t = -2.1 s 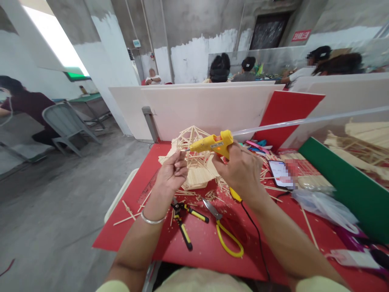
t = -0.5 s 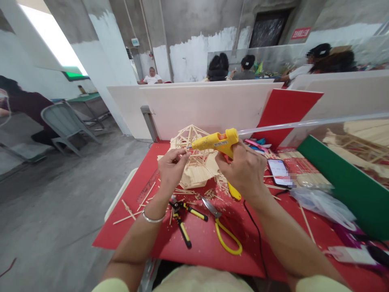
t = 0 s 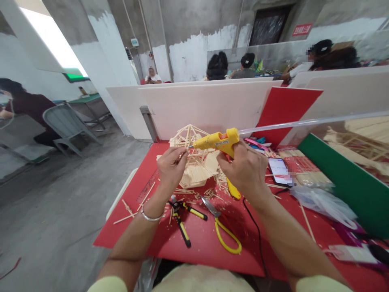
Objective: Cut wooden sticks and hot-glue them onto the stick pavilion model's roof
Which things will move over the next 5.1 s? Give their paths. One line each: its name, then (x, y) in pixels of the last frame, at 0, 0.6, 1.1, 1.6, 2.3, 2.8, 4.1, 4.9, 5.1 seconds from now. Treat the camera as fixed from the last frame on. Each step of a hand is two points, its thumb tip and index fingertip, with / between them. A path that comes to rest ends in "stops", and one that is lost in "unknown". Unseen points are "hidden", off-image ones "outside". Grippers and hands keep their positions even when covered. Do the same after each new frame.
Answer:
yellow hot glue gun: (222, 141) (273, 207) (263, 212) (254, 216) stops
left hand: (188, 153)/(190, 151) (193, 158)/(196, 154) (193, 159)/(198, 155) (192, 156)/(193, 146) (188, 152)/(184, 145) (189, 151)/(186, 149) stops
right hand: (225, 152)/(228, 147) (254, 216)/(269, 221) (230, 199)/(228, 200) (194, 155)/(193, 153) (196, 147)/(197, 150) stops

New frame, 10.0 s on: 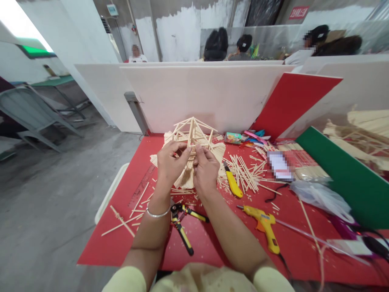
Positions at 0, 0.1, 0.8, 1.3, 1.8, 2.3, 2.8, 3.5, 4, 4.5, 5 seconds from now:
left hand: (189, 148)/(190, 149) (189, 148)/(190, 149) (190, 149)/(190, 149) (191, 149)/(190, 148) (176, 154)/(175, 159) (184, 186)/(186, 179) (201, 199)/(202, 199) (148, 160)/(154, 161) (163, 170)/(160, 168) (168, 193)/(161, 187) (186, 208)/(186, 206)
right hand: (198, 145)/(196, 149) (198, 144)/(196, 149) (198, 144)/(195, 151) (198, 146)/(195, 149) (208, 168)/(202, 171) (213, 221)/(201, 225) (221, 248)/(211, 248) (206, 201)/(212, 181) (215, 185)/(219, 173) unknown

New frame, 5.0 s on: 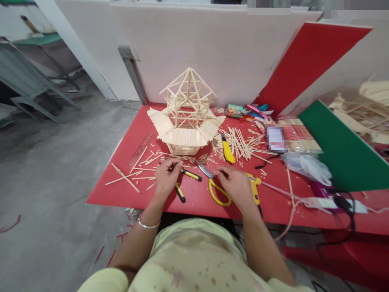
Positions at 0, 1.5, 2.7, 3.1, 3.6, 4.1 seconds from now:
thin wooden stick: hidden (174, 160) hidden (186, 105) (186, 96) (188, 96)
left hand: (181, 163)/(182, 163) (167, 158)/(170, 161) (191, 131)/(196, 128) (170, 106)/(174, 105) (169, 96)/(172, 96) (172, 99)/(177, 96)
right hand: (220, 172)/(218, 173) (186, 171)/(187, 170) (197, 138)/(194, 129) (206, 103)/(204, 105) (205, 99)/(205, 98) (203, 98)/(203, 97)

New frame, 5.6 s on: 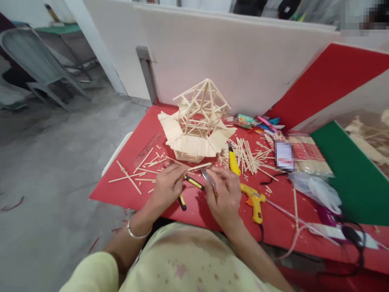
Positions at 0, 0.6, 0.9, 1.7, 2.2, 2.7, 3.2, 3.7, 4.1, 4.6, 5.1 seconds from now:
thin wooden stick: (199, 166) (164, 167) (169, 167) (181, 175) (183, 176) (180, 176) (167, 175) (166, 173) (183, 176) (196, 177) hidden
black and yellow cutting pliers: (187, 185) (182, 188) (187, 203) (189, 194) (191, 196) (190, 203) (181, 199) (180, 190) (193, 203) stops
yellow-handled scissors: (210, 180) (210, 180) (210, 180) (210, 180) (210, 180) (210, 180) (210, 180) (210, 180) (213, 188) (226, 201) (229, 204)
left hand: (183, 172)/(191, 170) (160, 175)/(163, 177) (164, 176)/(168, 177) (174, 182)/(175, 189) (176, 186)/(177, 191) (172, 182)/(175, 185) (160, 180)/(163, 181) (159, 175)/(160, 172) (185, 177)/(187, 177) (198, 179)/(198, 181) (205, 185)/(206, 189)
right hand: (204, 184)/(202, 173) (187, 200)/(184, 197) (194, 225)/(184, 207) (197, 211)/(194, 189) (200, 214)/(194, 192) (196, 225)/(187, 211) (184, 222)/(181, 211) (183, 202)/(185, 195) (215, 199)/(216, 185) (217, 209)/(222, 188) (213, 209)/(216, 192)

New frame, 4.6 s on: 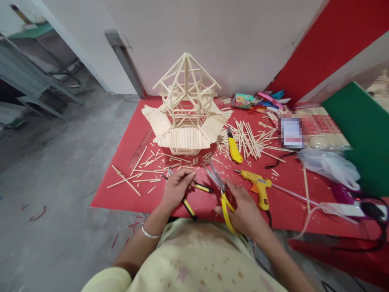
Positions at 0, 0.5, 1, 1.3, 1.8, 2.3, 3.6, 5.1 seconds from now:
thin wooden stick: (192, 173) hidden hidden hidden (192, 177) (204, 190) hidden hidden
left hand: (194, 175)/(195, 176) (202, 180)/(204, 184) (199, 179)/(201, 184) (198, 180)/(198, 187) (191, 171)/(189, 173) (206, 189)/(202, 187) (200, 181)/(201, 184) (203, 183)/(204, 189)
right hand: (219, 202)/(223, 179) (214, 203)/(216, 184) (212, 205)/(215, 185) (213, 203)/(213, 187) (219, 199)/(220, 184) (211, 199)/(213, 183) (211, 206)/(213, 188) (212, 204)/(213, 193)

